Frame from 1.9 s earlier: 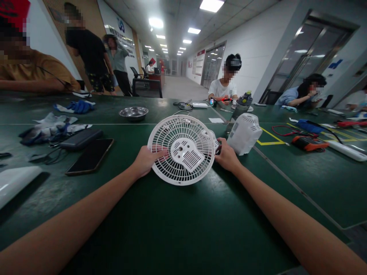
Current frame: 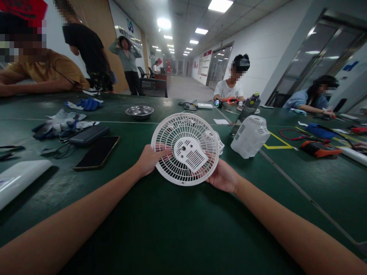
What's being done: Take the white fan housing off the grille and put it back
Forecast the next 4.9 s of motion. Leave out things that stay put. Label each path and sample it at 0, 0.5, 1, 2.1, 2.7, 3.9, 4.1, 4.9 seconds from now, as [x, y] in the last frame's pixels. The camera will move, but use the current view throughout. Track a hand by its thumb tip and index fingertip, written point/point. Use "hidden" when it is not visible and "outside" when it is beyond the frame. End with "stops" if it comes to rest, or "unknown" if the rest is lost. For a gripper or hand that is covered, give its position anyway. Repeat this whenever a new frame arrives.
white round fan grille with motor: [185, 149] [188, 147] [180, 164] [183, 165] [183, 166] [183, 175] [182, 181] [182, 184]
white vented fan housing: [216, 143] [216, 143] [216, 143] [214, 141] [206, 136] [194, 149] [194, 152] [193, 153]
left hand: [171, 151]/[171, 148] [151, 133]/[170, 138] [162, 143]/[171, 144] [166, 146]/[169, 146] [168, 146]/[170, 142] [180, 163]/[181, 145] [182, 170]/[184, 152] [185, 172]/[186, 152]
right hand: [205, 152]/[197, 158] [206, 156]/[215, 147] [199, 169]/[207, 152] [217, 150]/[225, 138] [216, 145]/[219, 135] [200, 168]/[205, 139] [200, 172]/[204, 141] [200, 172]/[202, 142]

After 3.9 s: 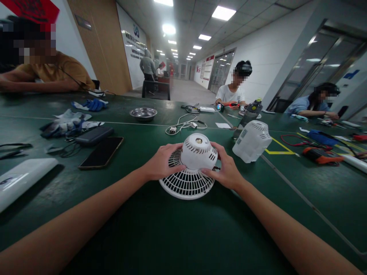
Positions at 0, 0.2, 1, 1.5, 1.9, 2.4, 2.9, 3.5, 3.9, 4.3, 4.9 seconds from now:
white round fan grille with motor: [186, 177] [185, 184] [185, 186] [182, 180] [184, 184] [183, 188] [182, 187] [186, 184] [185, 189] [182, 200] [182, 201]
white vented fan housing: [198, 152] [199, 155] [197, 156] [195, 158] [194, 159] [193, 160] [193, 161] [200, 157] [200, 159] [198, 165] [197, 166]
left hand: [183, 166]/[185, 147] [185, 172]/[188, 154] [188, 175]/[189, 155] [182, 164]/[187, 137] [188, 188]/[187, 134] [191, 184]/[190, 136] [190, 188]/[189, 136] [197, 173]/[190, 141] [193, 176]/[194, 149] [192, 187]/[198, 156] [191, 190]/[196, 154]
right hand: [203, 171]/[208, 143] [203, 175]/[208, 145] [203, 175]/[205, 145] [201, 183]/[205, 146] [205, 184]/[205, 145] [205, 182]/[201, 148] [204, 183]/[202, 148] [202, 173]/[211, 140] [204, 178]/[211, 141] [203, 186]/[205, 143] [202, 188]/[204, 142]

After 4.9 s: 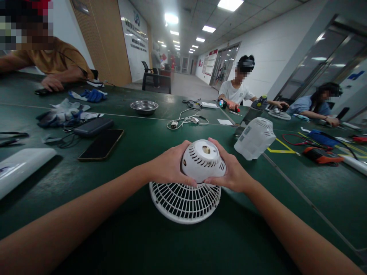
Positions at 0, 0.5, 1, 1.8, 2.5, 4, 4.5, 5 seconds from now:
white round fan grille with motor: [185, 196] [185, 196] [185, 195] [185, 194] [188, 181] [196, 148] [196, 156] [186, 151]
white vented fan housing: [204, 160] [203, 162] [202, 161] [203, 159] [198, 154] [217, 135] [211, 150] [228, 145]
left hand: [194, 185]/[200, 149] [191, 188]/[203, 154] [190, 186]/[201, 155] [193, 180]/[201, 151] [189, 179]/[195, 130] [163, 134]/[170, 131] [179, 145]/[177, 144] [174, 145]/[171, 144]
right hand: [206, 183]/[209, 137] [207, 180]/[210, 137] [206, 179]/[210, 136] [204, 180]/[208, 136] [206, 178]/[208, 140] [220, 152]/[218, 139] [219, 151]/[217, 140] [230, 149]/[236, 135]

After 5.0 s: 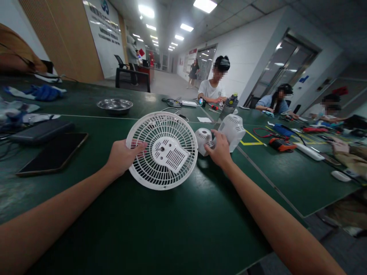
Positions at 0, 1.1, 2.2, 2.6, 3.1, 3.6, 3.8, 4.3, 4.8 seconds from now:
white round fan grille with motor: [162, 150] [164, 151] [166, 150] [167, 151] [167, 151] [166, 150] [168, 146] [156, 167] [160, 167]
white vented fan housing with QR label: hidden hidden [245, 119] [214, 122] [194, 141] [187, 138] stops
stack of white fan housings: [232, 131] [213, 127] [232, 131] [226, 132] stops
left hand: [148, 145]/[145, 145] [147, 145]/[145, 144] [147, 144]/[146, 144] [147, 143]/[147, 144] [147, 143]/[146, 144] [145, 141]/[145, 143] [129, 130]/[140, 141] [140, 138]/[149, 146] [146, 143]/[150, 147]
right hand: [207, 145]/[211, 131] [207, 135]/[221, 128] [237, 131]/[253, 123] [214, 137]/[226, 124] [195, 148]/[203, 139] [186, 147]/[174, 154] [187, 148]/[180, 146] [177, 171]/[182, 155] [191, 150]/[197, 134]

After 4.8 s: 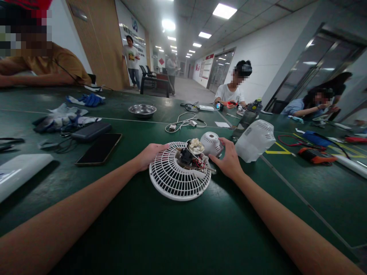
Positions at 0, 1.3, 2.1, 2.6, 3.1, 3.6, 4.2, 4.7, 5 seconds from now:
white round fan grille with motor: [181, 170] [179, 172] [180, 181] [180, 182] [187, 178] [189, 179] [187, 174] [186, 166] [186, 166]
white vented fan housing with QR label: [211, 144] [195, 153] [196, 155] [193, 154] [195, 155] [194, 155] [196, 155] [201, 149] [201, 149]
left hand: [170, 146]/[173, 150] [169, 145]/[171, 143] [185, 170]/[185, 155] [183, 170]/[187, 150] [183, 171]/[189, 136] [186, 175]/[190, 138] [183, 165]/[183, 137] [161, 145]/[158, 148] [162, 146]/[159, 149]
right hand: [211, 155]/[218, 139] [201, 169]/[206, 142] [198, 172]/[206, 140] [197, 170]/[204, 139] [201, 175]/[206, 143] [203, 177]/[203, 143] [207, 173]/[207, 141] [221, 155]/[224, 157] [223, 155]/[226, 159]

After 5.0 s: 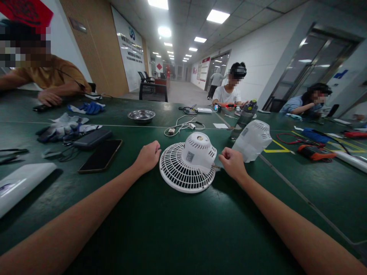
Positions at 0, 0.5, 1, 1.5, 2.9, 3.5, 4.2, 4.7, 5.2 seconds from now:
white round fan grille with motor: [186, 169] [186, 169] [186, 169] [186, 169] [186, 169] [186, 169] [185, 169] [191, 158] [192, 160]
white vented fan housing with QR label: [199, 152] [199, 152] [199, 152] [199, 152] [199, 152] [199, 152] [199, 150] [207, 156] [223, 143]
left hand: [161, 150]/[158, 153] [161, 152]/[156, 159] [158, 151]/[155, 158] [158, 151]/[154, 157] [158, 151]/[155, 158] [159, 152]/[156, 157] [168, 155]/[173, 146] [171, 146]/[170, 147] [175, 151]/[172, 150]
right hand: [221, 156]/[225, 160] [220, 157]/[223, 162] [214, 163]/[221, 173] [205, 177]/[214, 186] [207, 172]/[204, 180] [207, 173]/[203, 180] [201, 168]/[211, 141] [213, 155]/[204, 153] [222, 150]/[230, 136]

